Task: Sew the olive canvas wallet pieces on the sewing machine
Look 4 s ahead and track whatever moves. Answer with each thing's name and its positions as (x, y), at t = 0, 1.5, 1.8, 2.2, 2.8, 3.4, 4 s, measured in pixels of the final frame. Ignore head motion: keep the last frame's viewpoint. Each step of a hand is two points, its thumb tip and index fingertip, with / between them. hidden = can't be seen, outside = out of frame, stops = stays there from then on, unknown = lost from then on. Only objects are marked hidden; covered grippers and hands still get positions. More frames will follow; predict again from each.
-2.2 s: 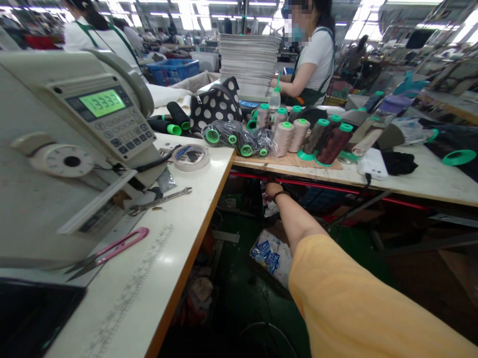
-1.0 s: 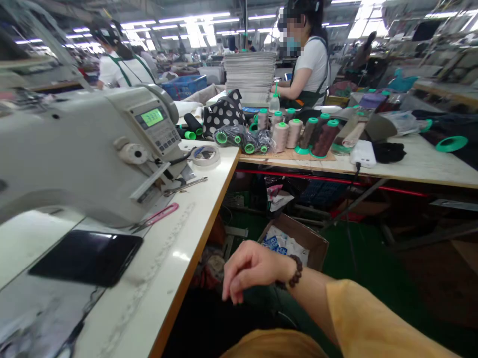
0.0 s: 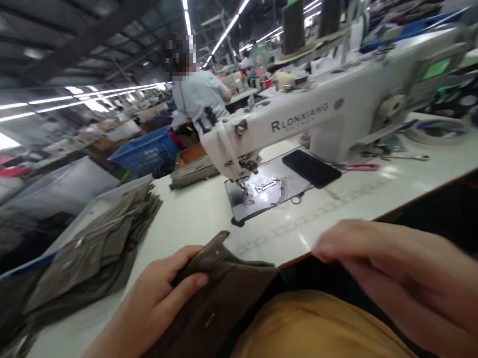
olive canvas wallet piece with small label: (215, 303) (204, 322) (200, 316) (201, 299) (200, 284) (210, 267) (215, 246)
left hand: (206, 271)/(211, 257) (204, 256)/(211, 260) (203, 251)/(208, 258) (207, 236)/(206, 246) (210, 226)/(205, 237) (222, 218)/(226, 221) (227, 207)/(231, 206)

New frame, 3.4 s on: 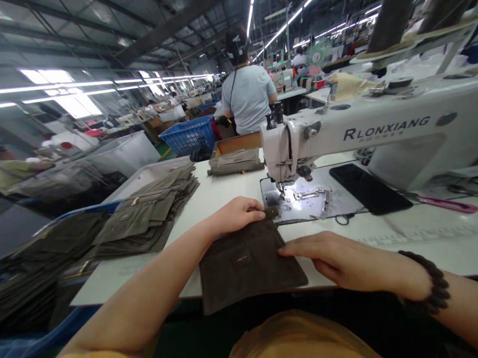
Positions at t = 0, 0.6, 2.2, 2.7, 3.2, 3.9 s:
olive canvas wallet piece with small label: (248, 261) (250, 240) (259, 216) stops
left hand: (266, 216)/(266, 220) (265, 206)/(268, 205) (274, 190)/(276, 188) (275, 191)/(276, 189) (276, 191)/(279, 186) (275, 191)/(279, 186)
right hand: (311, 258)/(280, 254) (293, 234)/(285, 236) unknown

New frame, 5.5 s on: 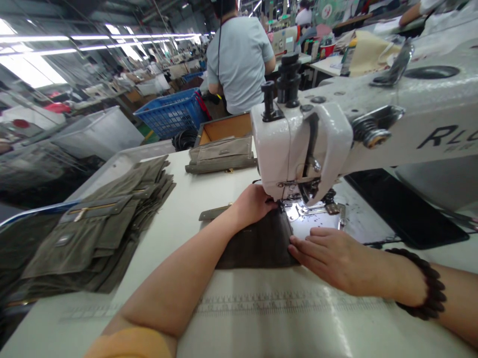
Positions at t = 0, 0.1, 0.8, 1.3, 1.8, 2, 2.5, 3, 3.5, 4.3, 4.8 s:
olive canvas wallet piece with small label: (251, 240) (251, 240) (251, 234) (244, 223) (244, 222) (244, 223) (244, 227) (243, 226) (244, 228) (243, 216) (242, 202)
left hand: (276, 203)/(282, 199) (276, 203)/(282, 199) (272, 193)/(278, 192) (284, 255)/(280, 230) (278, 235)/(287, 236) (276, 230)/(284, 234) (287, 249)/(292, 247) (291, 252)/(290, 253) (294, 255)/(291, 249) (284, 245)/(290, 237) (277, 227)/(283, 219)
right hand: (309, 258)/(288, 250) (309, 258)/(288, 250) (302, 246)/(288, 239) (309, 244)/(293, 230) (301, 222)/(310, 220) (297, 237)/(304, 231) (304, 257)/(308, 260) (306, 252)/(314, 260) (306, 258)/(307, 258) (301, 243)/(299, 244) (296, 237)/(290, 226)

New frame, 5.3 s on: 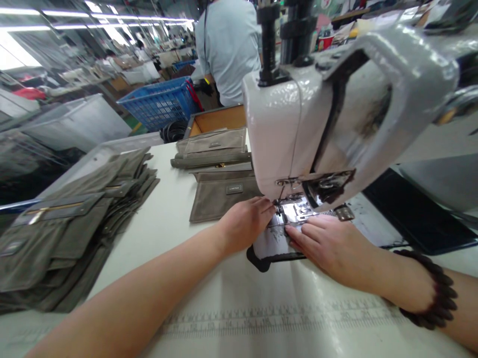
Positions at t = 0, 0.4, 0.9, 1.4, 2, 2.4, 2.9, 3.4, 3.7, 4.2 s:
olive canvas wallet piece with small label: (230, 195) (230, 196) (226, 234) (272, 301) (276, 300) (275, 295) (268, 286) (266, 295) stops
left hand: (270, 215)/(274, 212) (270, 213)/(275, 208) (253, 216)/(258, 206) (277, 247)/(277, 225) (279, 248)/(289, 229) (282, 256)/(288, 238) (287, 274)/(288, 246) outside outside outside/(321, 357)
right hand: (295, 242)/(290, 233) (295, 241)/(289, 232) (297, 242)/(296, 241) (303, 257)/(300, 251) (300, 258)/(298, 252) (306, 267)/(307, 266) (313, 279)/(314, 284) outside outside outside

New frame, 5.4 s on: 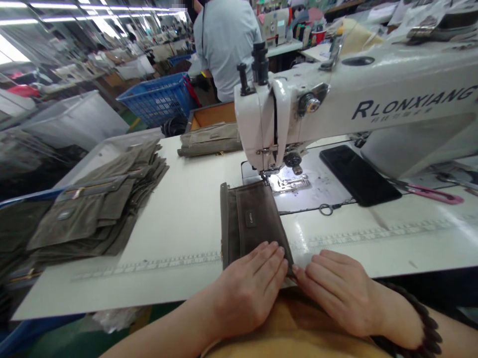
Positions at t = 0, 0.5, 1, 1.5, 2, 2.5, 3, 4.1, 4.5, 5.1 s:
olive canvas wallet piece with small label: (254, 229) (250, 214) (248, 207) (248, 207) (246, 191) (244, 183) (242, 176) (238, 169) (236, 168) (238, 214)
left hand: (278, 284)/(289, 264) (274, 261)/(282, 248) (270, 250)/(280, 237) (274, 248)/(281, 240) (270, 223)/(275, 216) (263, 214)/(270, 210) (260, 204)/(268, 198) (259, 192)/(262, 189) (254, 187)/(254, 185) (260, 220)/(267, 195)
right hand: (307, 284)/(298, 280) (294, 263)/(295, 269) (290, 258)/(290, 264) (285, 260)/(291, 260) (282, 229)/(284, 234) (282, 219)/(279, 220) (278, 206)/(274, 203) (275, 204)/(273, 201) (275, 203)/(273, 200) (275, 208)/(272, 204)

